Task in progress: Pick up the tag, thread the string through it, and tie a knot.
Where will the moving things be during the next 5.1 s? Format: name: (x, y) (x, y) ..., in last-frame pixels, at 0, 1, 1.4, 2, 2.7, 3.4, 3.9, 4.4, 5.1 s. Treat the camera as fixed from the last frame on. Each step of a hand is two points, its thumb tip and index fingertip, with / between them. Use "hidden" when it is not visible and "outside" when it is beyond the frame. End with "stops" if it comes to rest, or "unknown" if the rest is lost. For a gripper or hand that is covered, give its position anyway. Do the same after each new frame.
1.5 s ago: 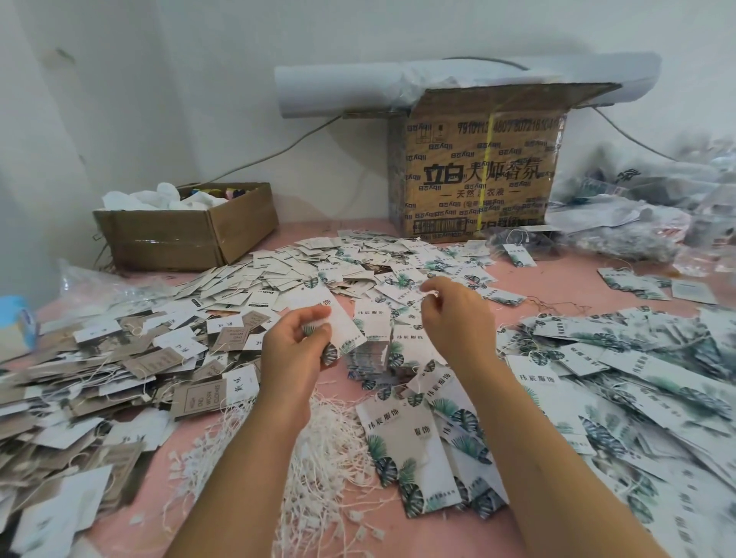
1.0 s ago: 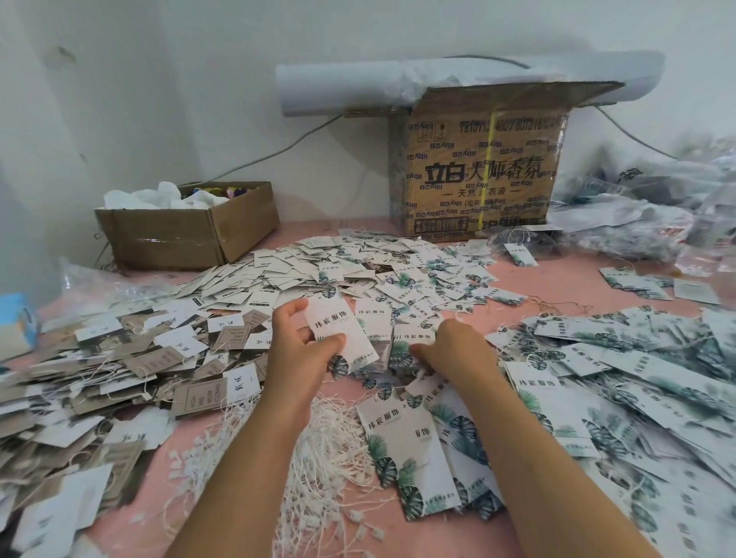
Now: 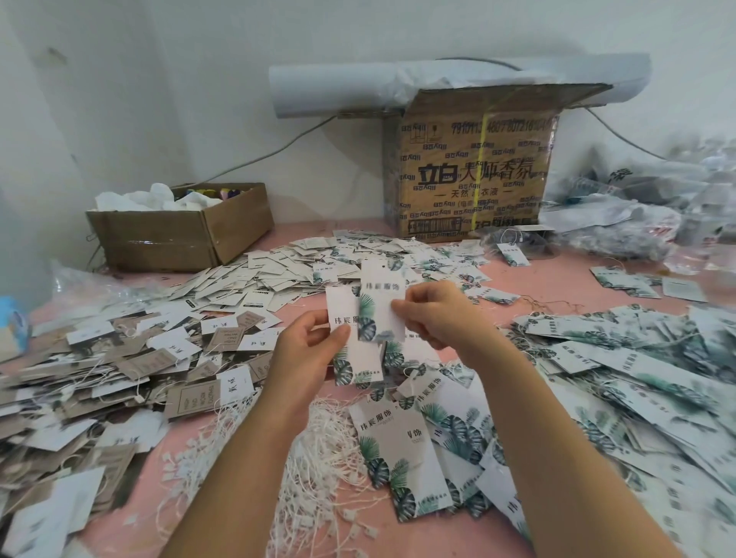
white leaf-print tag: (351, 343) hidden hidden hidden hidden hidden (343, 346) (360, 374) (358, 376)
leaf-print cover tag: (382, 301) (365, 328) (366, 330) (368, 330) (365, 330) (339, 328) hidden hidden hidden
white string with plastic clasp: hidden (380, 275) (367, 279) (365, 274) (334, 281) (366, 299) (355, 298) (352, 307) (358, 309)
left hand: (346, 326)/(348, 312) (345, 305)/(343, 288) (348, 302)/(347, 285) (361, 304)/(360, 282) (337, 292)/(334, 287) (305, 293)/(298, 291) (297, 285)/(297, 287) (347, 293)/(324, 287) (352, 296)/(358, 294)
right hand: (390, 305)/(407, 321) (381, 273)/(381, 272) (374, 274)/(366, 273) (369, 270)/(366, 274) (337, 287)/(335, 284) (376, 304)/(390, 320) (403, 282)/(400, 283) (351, 298)/(343, 294) (358, 287)/(359, 291)

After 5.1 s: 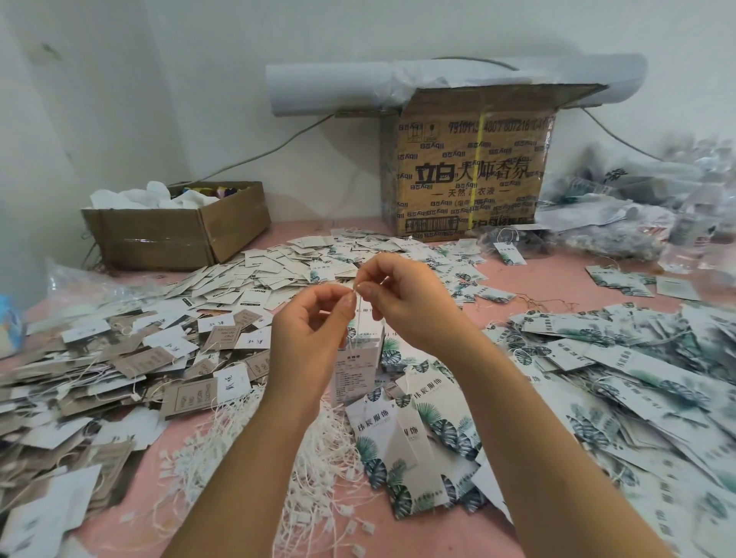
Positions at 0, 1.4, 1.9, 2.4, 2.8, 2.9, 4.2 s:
leaf-print cover tag: hidden hidden hidden hidden (313, 326) (313, 325) (393, 391)
white string with plastic clasp: (355, 306) (353, 301) (349, 324) (362, 295) (322, 335) (322, 333) hidden
left hand: (350, 293)/(356, 291) (362, 301)/(354, 297) (364, 308)/(358, 307) (348, 335)/(351, 326) (310, 310)/(314, 298) (313, 310)/(316, 305) (362, 429)/(355, 404)
right hand: (355, 284)/(356, 288) (356, 300)/(354, 300) (349, 300)/(355, 308) (368, 286)/(373, 290) (317, 338)/(323, 343) (316, 342)/(319, 327) (413, 375)/(416, 377)

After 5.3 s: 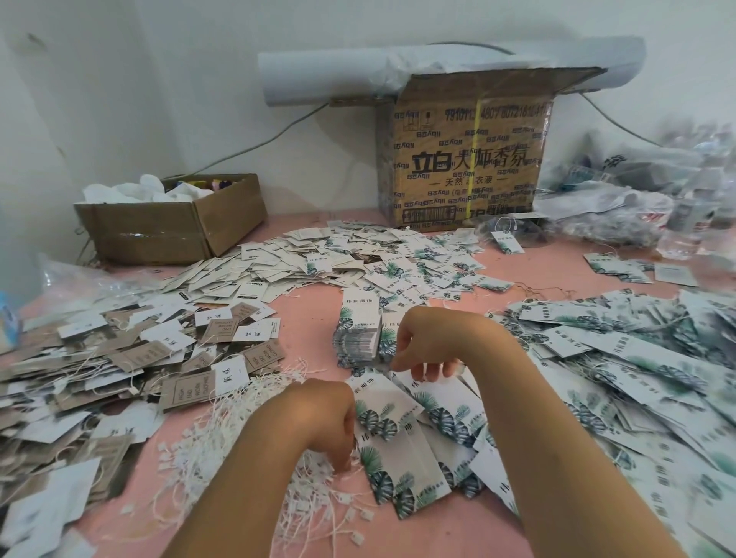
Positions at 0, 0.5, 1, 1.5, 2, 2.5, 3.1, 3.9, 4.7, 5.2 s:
white leaf-print tag: (360, 309) (360, 309) (360, 309) (360, 309) (354, 308) (353, 313) (325, 326) (345, 347) (347, 349) hidden
leaf-print cover tag: (391, 335) (391, 335) (391, 335) (391, 335) (391, 335) (391, 335) (391, 335) (404, 327) (347, 319) (348, 346)
white string with plastic clasp: (345, 466) (346, 335) (352, 326) (364, 376) hidden hidden hidden hidden hidden (352, 318)
left hand: (347, 464)/(347, 446) (362, 342)/(366, 344) (369, 334)/(371, 340) (365, 373)/(369, 373) (336, 324)/(339, 315) (330, 315)/(335, 302) (323, 338)/(325, 314) (340, 343)/(337, 331) (345, 312)/(343, 308) (364, 325)/(364, 325)
right hand: (392, 366)/(406, 367) (340, 323)/(352, 386) (356, 306)/(341, 306) (379, 320)/(364, 303) (357, 314)/(360, 321) (355, 304)/(355, 306) (394, 316)/(401, 292) (409, 317)/(429, 304) (347, 313)/(373, 324) (356, 302)/(341, 301)

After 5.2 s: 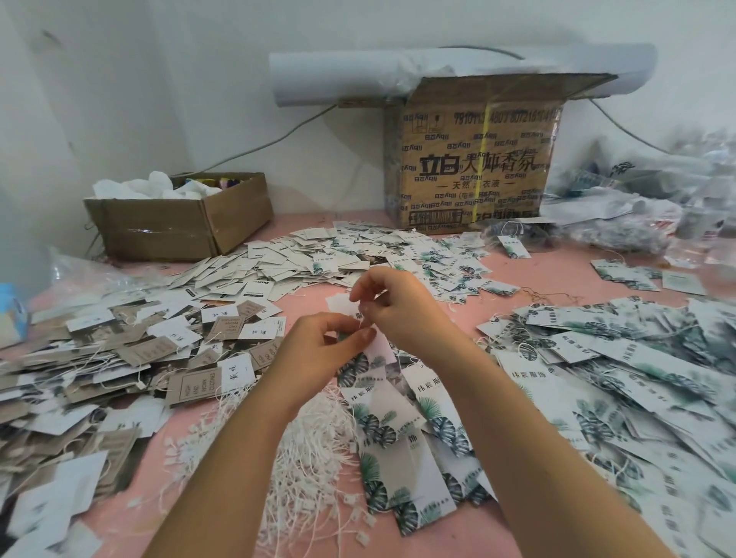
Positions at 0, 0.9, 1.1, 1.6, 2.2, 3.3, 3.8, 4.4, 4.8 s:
white leaf-print tag: hidden hidden hidden hidden hidden hidden hidden (327, 322) (392, 330)
leaf-print cover tag: (363, 345) (350, 329) (353, 333) (359, 319) (356, 316) (348, 322) (357, 334) hidden hidden
white string with plastic clasp: (360, 319) (367, 295) (369, 293) (386, 255) (363, 286) (358, 278) (338, 287) (351, 290) (349, 289)
left hand: (373, 325)/(372, 326) (364, 340)/(362, 316) (369, 344)/(359, 301) (373, 346)/(355, 266) (375, 336)/(359, 270) (362, 304)/(370, 275) (342, 294)/(342, 286) (302, 281)/(310, 281) (289, 278)/(293, 280)
right hand: (365, 303)/(350, 301) (367, 291)/(363, 296) (367, 286)/(365, 286) (380, 249)/(386, 254) (360, 286)/(364, 290) (357, 280)/(357, 286) (339, 288)/(341, 289) (387, 296)/(393, 305) (400, 293)/(410, 307)

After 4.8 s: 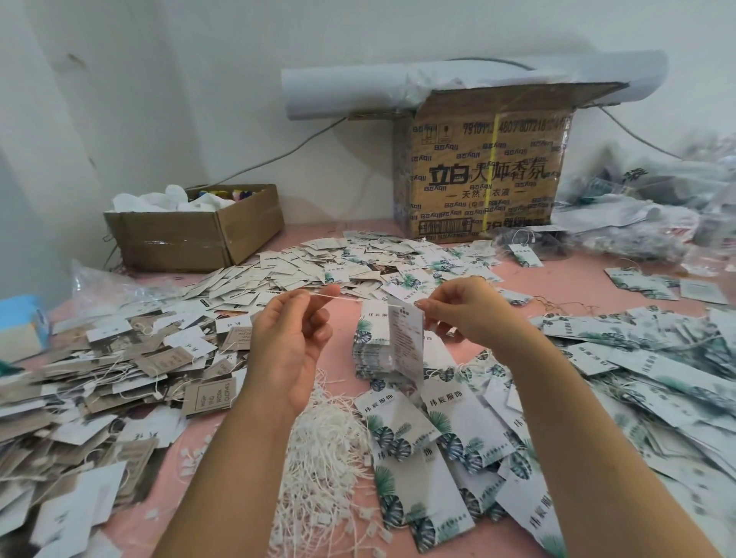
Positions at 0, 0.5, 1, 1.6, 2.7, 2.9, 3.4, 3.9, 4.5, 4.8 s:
white leaf-print tag: (406, 342) (387, 354) hidden hidden hidden hidden hidden hidden hidden hidden
leaf-print cover tag: hidden hidden (386, 369) (372, 389) (369, 389) (372, 388) (366, 387) (369, 366) (385, 350) (435, 383)
white string with plastic clasp: (362, 300) (367, 316) (373, 305) (376, 307) (377, 307) (375, 306) (367, 310) (385, 303) (384, 311) (398, 342)
left hand: (304, 290)/(308, 292) (311, 291)/(312, 285) (359, 294)/(358, 283) (372, 295)/(375, 295) (370, 302)/(375, 298) (369, 301)/(370, 299) (366, 291)/(363, 295) (362, 343)/(367, 340) (343, 315)/(345, 313) (320, 372)/(327, 371)
right hand: (413, 304)/(424, 318) (432, 297)/(416, 300) (368, 297)/(373, 301) (367, 284)/(371, 293) (363, 296)/(370, 302) (361, 295)/(367, 304) (357, 288)/(360, 298) (382, 283)/(378, 280) (372, 305)/(371, 316) (417, 343)/(402, 361)

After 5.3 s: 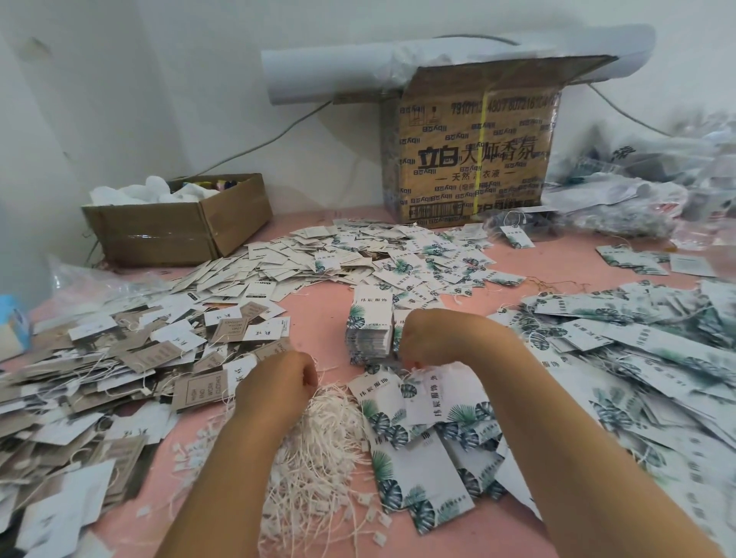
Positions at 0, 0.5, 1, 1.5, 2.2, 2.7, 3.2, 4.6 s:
white leaf-print tag: (370, 309) (370, 309) (370, 309) (370, 309) (373, 301) (371, 301) (330, 315) (352, 314)
leaf-print cover tag: hidden hidden hidden (414, 328) (414, 328) (414, 328) (414, 328) (363, 310)
white string with plastic clasp: (316, 380) (326, 354) (348, 330) (345, 333) (357, 362) hidden hidden hidden
left hand: (308, 378)/(319, 381) (334, 343)/(336, 348) (344, 326)/(351, 321) (338, 332)/(345, 345) (357, 353)/(371, 350) (326, 298)/(356, 325) (327, 331)/(334, 330) (361, 312)/(364, 310)
right hand: (408, 350)/(417, 359) (368, 340)/(363, 342) (352, 337)/(362, 353) (429, 276)/(414, 263) (380, 315)/(379, 312) (374, 286)/(363, 277) (400, 309)/(410, 311) (362, 321)/(391, 333)

